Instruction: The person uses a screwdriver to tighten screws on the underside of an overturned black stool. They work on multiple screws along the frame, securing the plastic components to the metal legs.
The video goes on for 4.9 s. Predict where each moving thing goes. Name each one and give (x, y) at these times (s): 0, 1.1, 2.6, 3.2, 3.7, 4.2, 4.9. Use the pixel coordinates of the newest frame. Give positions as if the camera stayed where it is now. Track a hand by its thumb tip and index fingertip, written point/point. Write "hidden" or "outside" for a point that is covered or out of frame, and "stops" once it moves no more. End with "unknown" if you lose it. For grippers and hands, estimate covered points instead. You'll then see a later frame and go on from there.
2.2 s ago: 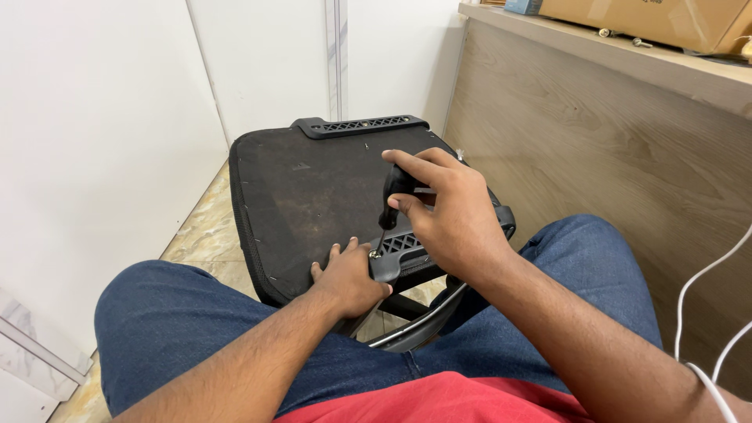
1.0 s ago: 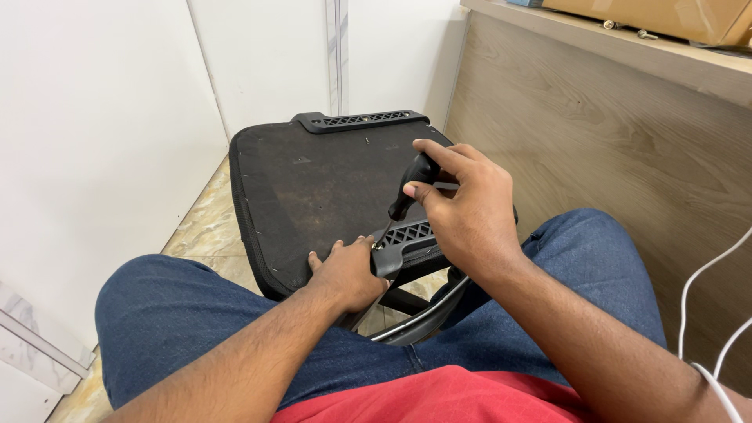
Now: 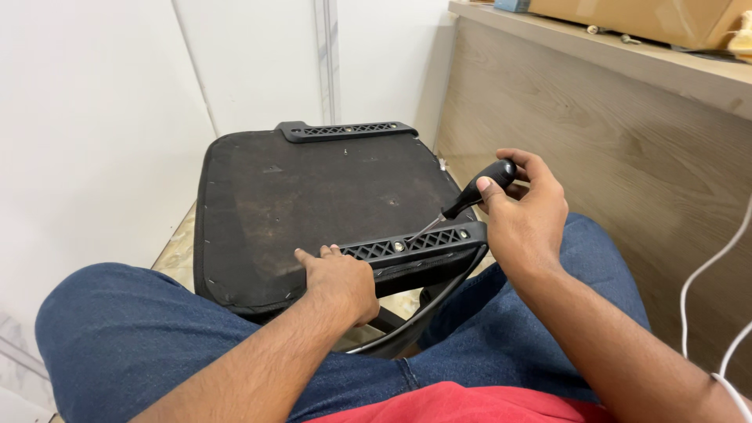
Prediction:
black-handled screwdriver: (465, 200) (423, 194) (401, 195) stops
left hand: (356, 312)/(346, 287) (381, 327)/(375, 256) (379, 322)/(375, 255) (377, 314)/(375, 256) stops
right hand: (482, 181)/(498, 155) (425, 167)/(442, 138) (406, 176)/(397, 142) (408, 167)/(391, 125) (408, 171)/(390, 130) (415, 166)/(405, 135) (418, 169)/(403, 141)

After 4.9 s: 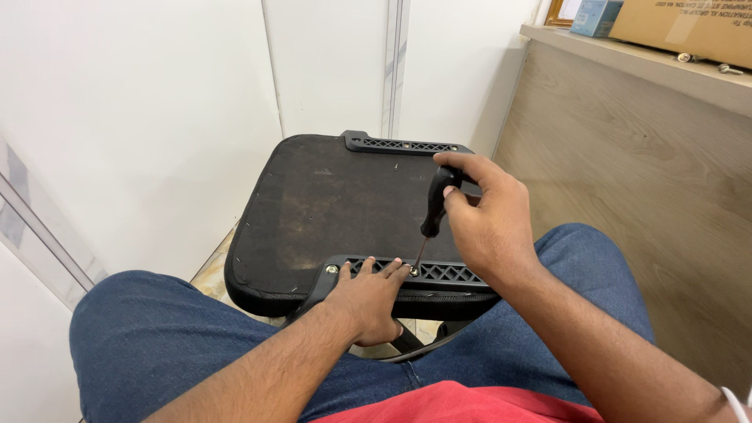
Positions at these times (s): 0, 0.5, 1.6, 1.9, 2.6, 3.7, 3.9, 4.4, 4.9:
right hand: (450, 190)/(438, 161) (438, 188)/(431, 161) (440, 191)/(427, 162) (433, 189)/(430, 170) (440, 190)/(432, 160) (436, 191)/(437, 154) (438, 192)/(430, 159) (443, 188)/(430, 161) (449, 189)/(437, 155)

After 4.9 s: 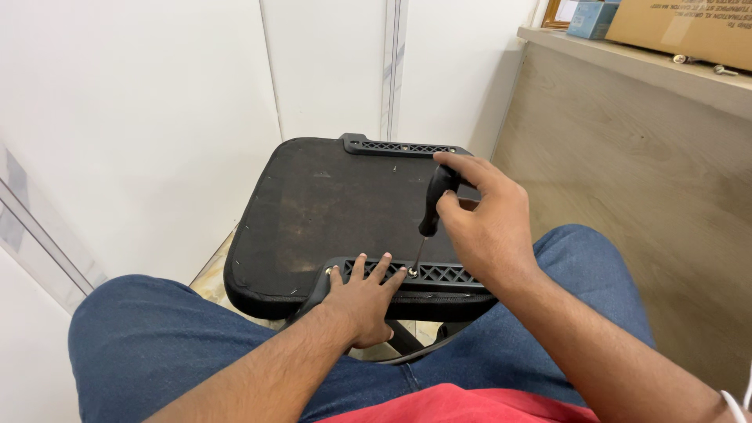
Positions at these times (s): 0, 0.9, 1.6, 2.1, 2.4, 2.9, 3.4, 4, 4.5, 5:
right hand: (446, 190)/(435, 156) (454, 191)/(443, 157) (438, 189)/(439, 161) (438, 191)/(445, 171) (458, 185)/(453, 156) (448, 184)/(443, 152) (442, 184)/(438, 140) (451, 190)/(443, 160) (445, 188)/(436, 157) (445, 185)/(445, 152)

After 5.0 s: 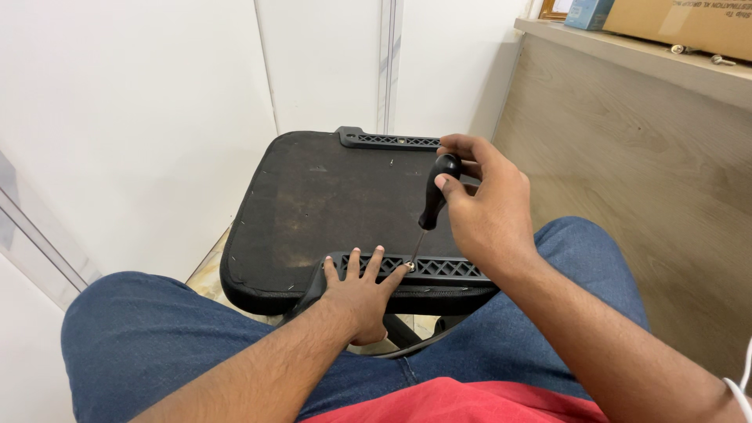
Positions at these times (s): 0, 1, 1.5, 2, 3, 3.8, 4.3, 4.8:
right hand: (442, 178)/(441, 144) (432, 185)/(433, 159) (434, 182)/(433, 162) (430, 181)/(433, 160) (428, 185)/(432, 160) (438, 175)/(437, 162) (429, 173)/(430, 154) (448, 177)/(438, 154)

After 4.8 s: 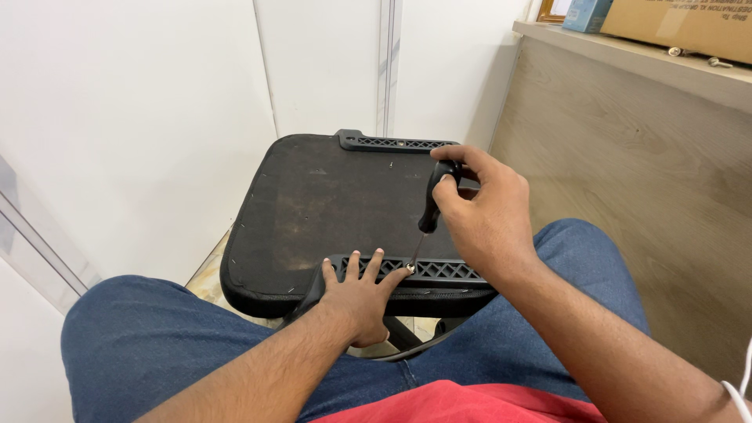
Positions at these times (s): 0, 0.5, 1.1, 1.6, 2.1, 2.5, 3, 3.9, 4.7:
right hand: (446, 179)/(437, 156) (431, 181)/(430, 162) (436, 178)/(434, 164) (427, 176)/(426, 155) (434, 179)/(431, 157) (436, 180)/(444, 145) (430, 179)/(434, 164) (445, 185)/(441, 159) (428, 183)/(438, 168)

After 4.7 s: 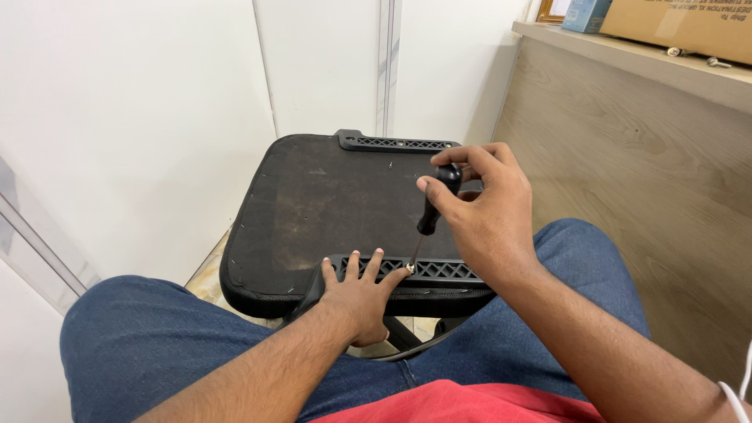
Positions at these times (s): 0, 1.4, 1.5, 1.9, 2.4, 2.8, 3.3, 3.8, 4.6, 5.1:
left hand: (382, 336)/(406, 271) (380, 334)/(406, 272) (379, 333)/(406, 271) (380, 334)/(406, 271) (381, 334)/(407, 272) (382, 335)/(406, 272) (382, 333)/(406, 271) (373, 329)/(406, 271) (363, 327)/(407, 273) (360, 329)/(408, 273)
right hand: (428, 183)/(437, 168) (441, 182)/(435, 153) (440, 186)/(431, 157) (429, 186)/(433, 161) (431, 185)/(432, 166) (429, 184)/(427, 156) stops

